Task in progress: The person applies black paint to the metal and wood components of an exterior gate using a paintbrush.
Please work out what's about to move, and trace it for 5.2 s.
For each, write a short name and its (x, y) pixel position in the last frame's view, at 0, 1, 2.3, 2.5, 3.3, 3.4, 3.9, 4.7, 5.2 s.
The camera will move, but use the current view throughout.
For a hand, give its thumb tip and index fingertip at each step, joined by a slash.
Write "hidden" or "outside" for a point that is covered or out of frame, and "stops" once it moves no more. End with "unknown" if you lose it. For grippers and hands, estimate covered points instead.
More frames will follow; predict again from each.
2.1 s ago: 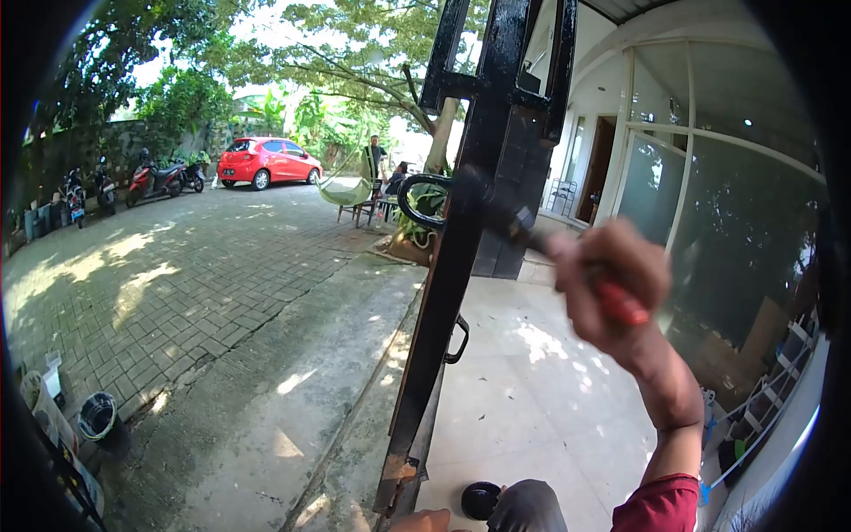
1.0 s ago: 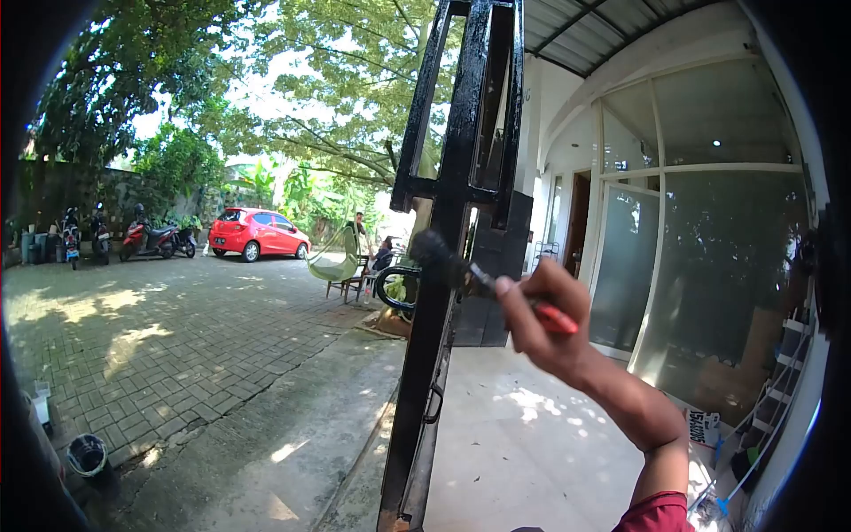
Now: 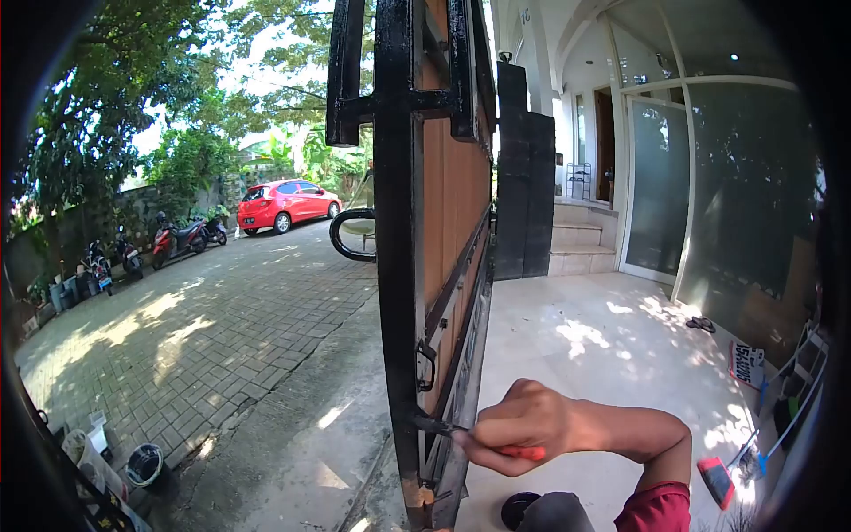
paintbrush with red-tipped handle: (465, 436) (489, 414) (521, 439) (483, 430) (489, 347) (480, 341) (461, 365) (472, 354) (473, 355)
left hand: (474, 529)/(451, 520) outside outside outside outside outside outside outside outside
right hand: (471, 421)/(520, 427) (506, 422)/(519, 422) (548, 424)/(578, 432) (507, 427)/(534, 441) (521, 331)/(519, 324) (507, 327)/(507, 319) (474, 352)/(488, 353) (480, 339)/(491, 346) (479, 340)/(491, 346)

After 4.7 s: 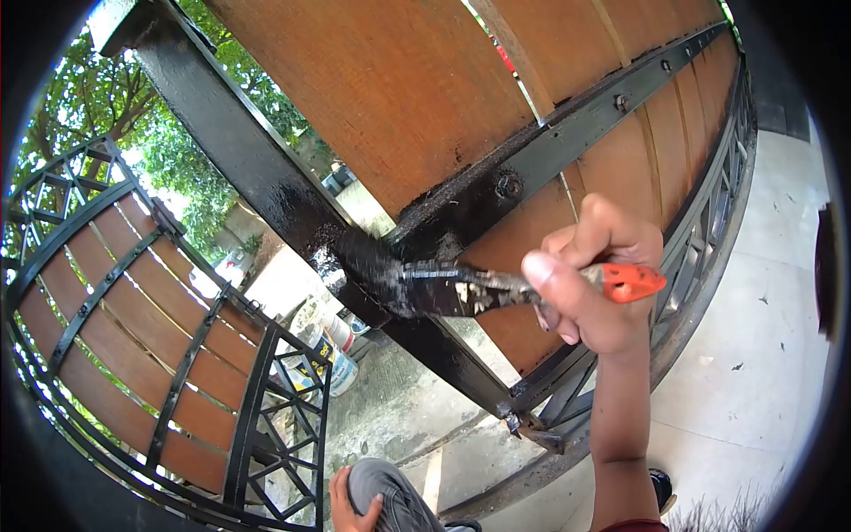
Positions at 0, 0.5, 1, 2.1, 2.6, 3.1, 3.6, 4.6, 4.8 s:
paintbrush with red-tipped handle: (495, 289) (496, 291) (489, 281) hidden (292, 501) (308, 426) (251, 362) (241, 310) (240, 313)
right hand: (544, 249)/(581, 274) (529, 253)/(580, 275) (528, 206)/(593, 223) unknown

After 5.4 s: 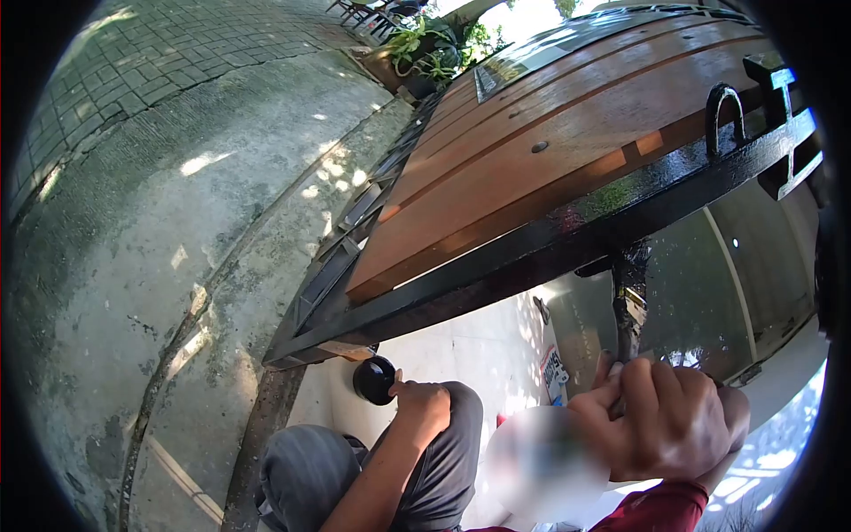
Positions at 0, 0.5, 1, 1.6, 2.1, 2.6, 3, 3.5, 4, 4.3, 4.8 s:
paintbrush with red-tipped handle: (629, 330) (652, 348) (676, 385) (676, 311) (587, 371) (564, 351) (515, 343) (473, 354) (424, 360) (433, 360) (397, 392)
left hand: (433, 415)/(426, 405) (445, 431)/(434, 408) (447, 440)/(427, 409) (441, 440)/(424, 402) (427, 465)/(402, 439) (387, 469)/(342, 445) (341, 485)/(289, 458) (330, 508)/(294, 500) (323, 499)/(291, 490) (325, 496)/(291, 489) (354, 519)/(310, 515)
right hand: (643, 368)/(636, 414) (652, 377)/(653, 414) (694, 381)/(708, 415) (700, 297)/(714, 321) (595, 387)/(611, 405) (576, 363)/(581, 388) (527, 353)/(533, 366) (482, 350)/(491, 359) (432, 360)/(448, 364) (440, 370)/(454, 375) (416, 403)/(423, 407)

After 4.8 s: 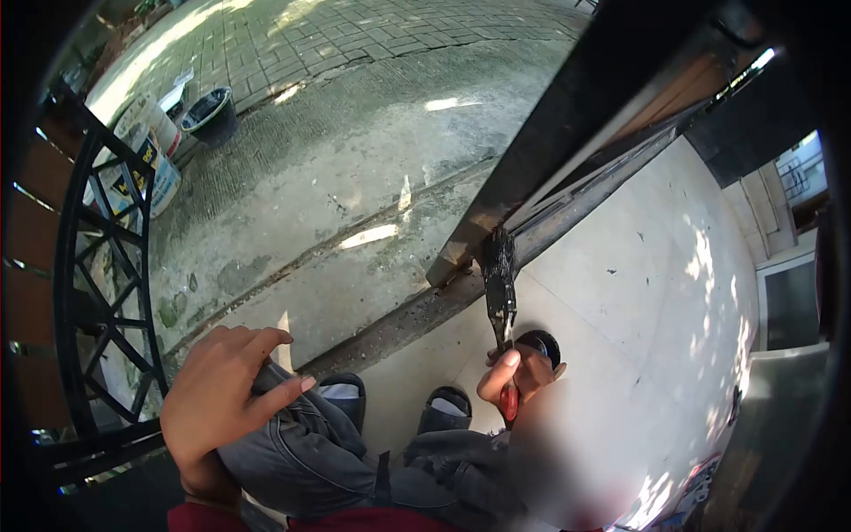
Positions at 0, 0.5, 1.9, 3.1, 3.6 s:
paintbrush with red-tipped handle: (503, 323) (488, 323) (468, 320) (545, 335) (559, 367)
left hand: (306, 390)/(279, 345) (276, 439)/(265, 383) (274, 441)/(263, 385) (287, 486)/(305, 428) (315, 440)/(321, 395)
right hand: (517, 353)/(524, 367) (489, 357)/(486, 388) (475, 345)/(471, 354) (559, 338)/(570, 368) (571, 361)/(574, 376)

